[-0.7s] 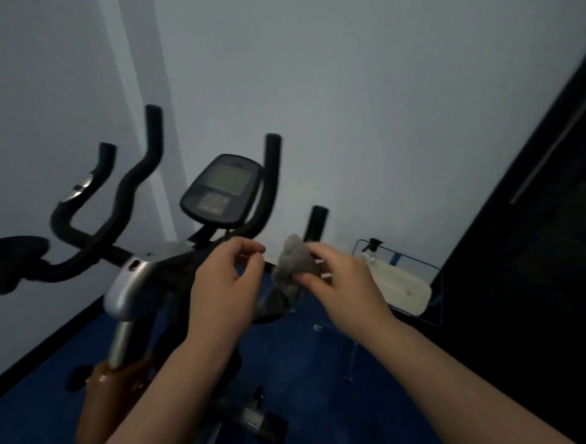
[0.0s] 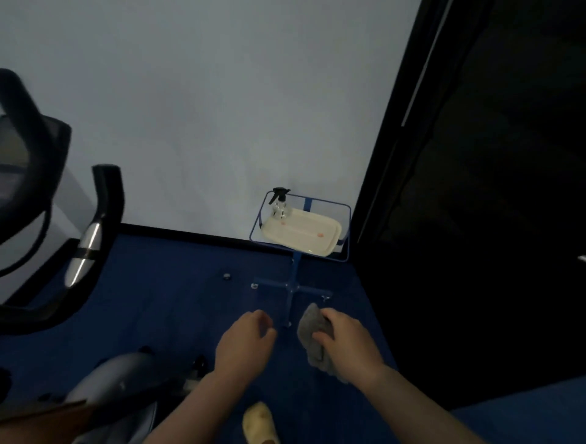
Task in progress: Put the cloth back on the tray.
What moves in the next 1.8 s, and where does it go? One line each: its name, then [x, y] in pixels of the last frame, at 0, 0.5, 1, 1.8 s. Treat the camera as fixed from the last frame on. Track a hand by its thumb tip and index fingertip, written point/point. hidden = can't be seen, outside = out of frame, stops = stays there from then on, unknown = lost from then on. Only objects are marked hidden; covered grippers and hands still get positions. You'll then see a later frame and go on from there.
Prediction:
gray cloth: [315, 337] [309, 282] [319, 231] [304, 225]
left hand: [270, 324]/[273, 324] [277, 272]/[275, 279] [286, 230]/[287, 236] [284, 220]/[286, 226]
right hand: [314, 327]/[312, 319] [310, 276]/[311, 275] [319, 225]/[321, 222] [307, 221]/[311, 222]

